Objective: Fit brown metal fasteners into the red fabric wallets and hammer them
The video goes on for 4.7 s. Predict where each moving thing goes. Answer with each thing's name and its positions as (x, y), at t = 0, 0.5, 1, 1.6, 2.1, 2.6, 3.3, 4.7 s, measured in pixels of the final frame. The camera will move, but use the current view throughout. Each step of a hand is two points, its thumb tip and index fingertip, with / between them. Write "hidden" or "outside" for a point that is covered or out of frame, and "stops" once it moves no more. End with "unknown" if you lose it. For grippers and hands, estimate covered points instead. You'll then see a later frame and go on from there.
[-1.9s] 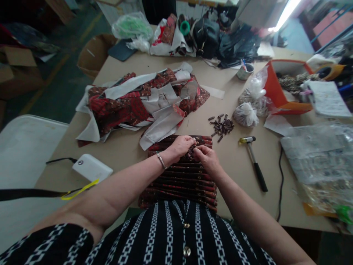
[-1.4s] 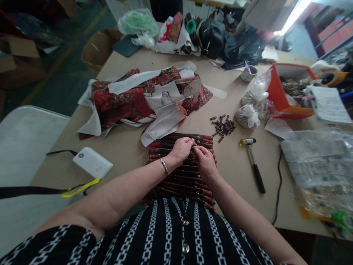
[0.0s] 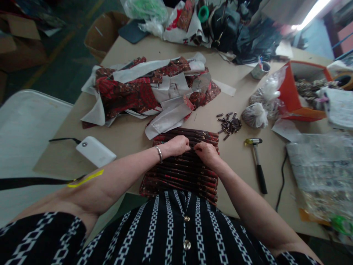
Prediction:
handful of brown metal fasteners: hidden hidden hidden (190, 154) (198, 160) (202, 157) hidden hidden
brown metal fastener: hidden hidden hidden (193, 149) (207, 149) (210, 151) (205, 155) (200, 152)
left hand: (189, 149)/(188, 151) (188, 148)/(187, 150) (188, 149)/(187, 150) (199, 142)/(198, 148) (212, 151)/(209, 152) (210, 151)/(208, 154) (202, 156)/(200, 158) (199, 153)/(197, 155)
right hand: (197, 150)/(193, 150) (196, 149)/(193, 150) (193, 150)/(192, 151) (194, 151)/(193, 149) (209, 152)/(208, 153) (210, 153)/(210, 154) (209, 157)/(205, 157) (202, 157)/(201, 158)

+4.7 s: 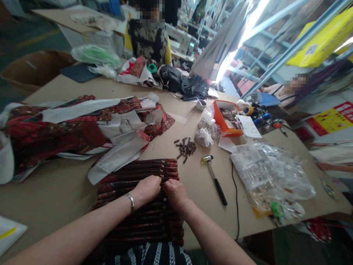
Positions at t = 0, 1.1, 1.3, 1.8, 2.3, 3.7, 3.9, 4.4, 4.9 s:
brown metal fastener: hidden hidden hidden hidden (162, 197) (169, 190) stops
left hand: (160, 187)/(159, 189) (160, 169)/(156, 180) (160, 167)/(157, 178) (163, 179)/(162, 193) (167, 195)/(158, 202) (166, 192)/(162, 196) (165, 194)/(161, 198) (165, 195)/(161, 197) (161, 195)/(160, 196)
right hand: (165, 190)/(165, 191) (181, 162)/(181, 155) (147, 198)/(150, 186) (153, 203)/(154, 201) (165, 195)/(167, 199) (173, 193)/(170, 193) (174, 195)/(170, 196) (172, 193)/(170, 195) (171, 191)/(170, 195)

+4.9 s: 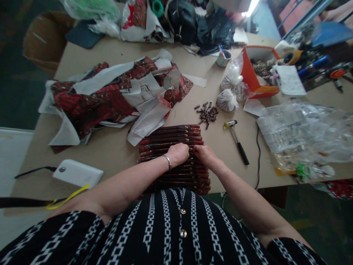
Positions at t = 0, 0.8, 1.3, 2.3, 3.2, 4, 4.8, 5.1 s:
handful of brown metal fasteners: hidden hidden hidden (174, 168) hidden hidden (180, 163) (179, 163)
left hand: (187, 153)/(186, 155) (189, 150)/(184, 153) (173, 92)/(173, 92) (188, 151)/(187, 158) (190, 158)/(189, 159) (186, 157)/(185, 159) (190, 149)/(188, 157) (190, 149)/(186, 156)
right hand: (195, 151)/(194, 153) (192, 152)/(191, 153) (164, 123)/(162, 117) (196, 153)/(196, 155) (196, 157)/(194, 157) (195, 157)/(193, 157) (182, 164)/(181, 159) (196, 154)/(194, 154)

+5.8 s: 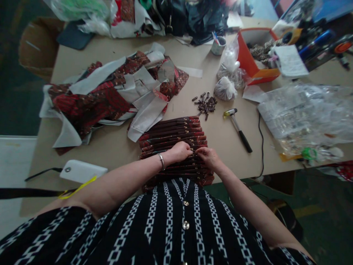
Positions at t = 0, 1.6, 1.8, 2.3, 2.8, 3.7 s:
handful of brown metal fasteners: hidden (181, 157) (185, 155) (183, 165) hidden hidden
brown metal fastener: hidden hidden (189, 147) (194, 154) stops
left hand: (192, 154)/(189, 157) (189, 142)/(189, 148) (189, 141)/(189, 147) (196, 155)/(191, 159) (190, 158)/(189, 161) (188, 158)/(185, 160)
right hand: (198, 154)/(195, 154) (185, 154)/(181, 153) (192, 148)/(190, 148) (196, 157)/(193, 156) (197, 159)/(194, 158) (197, 158)/(194, 159)

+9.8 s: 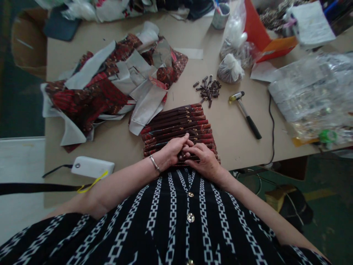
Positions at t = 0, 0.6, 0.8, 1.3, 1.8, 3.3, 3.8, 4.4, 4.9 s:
handful of brown metal fasteners: (183, 155) (189, 161) hidden hidden hidden hidden (189, 161) hidden hidden
brown metal fastener: hidden (202, 149) (202, 155) (202, 156) (201, 155) hidden hidden hidden hidden
brown metal fastener: hidden hidden hidden hidden hidden hidden (202, 150) (207, 160) (206, 160)
left hand: (190, 134)/(192, 146) (200, 146)/(197, 154) (201, 155)/(199, 160) (200, 157)/(196, 160) (199, 157)/(195, 159) (198, 136)/(199, 151) (200, 139)/(199, 155) (206, 159)/(201, 164) (204, 161)/(201, 164)
right hand: (187, 159)/(185, 153) (203, 151)/(203, 153) (204, 156)/(204, 156) (206, 157)/(202, 158) (206, 157)/(202, 158) (189, 160)/(190, 154) (203, 153)/(199, 152) (207, 162)/(208, 164) (209, 162)/(206, 161)

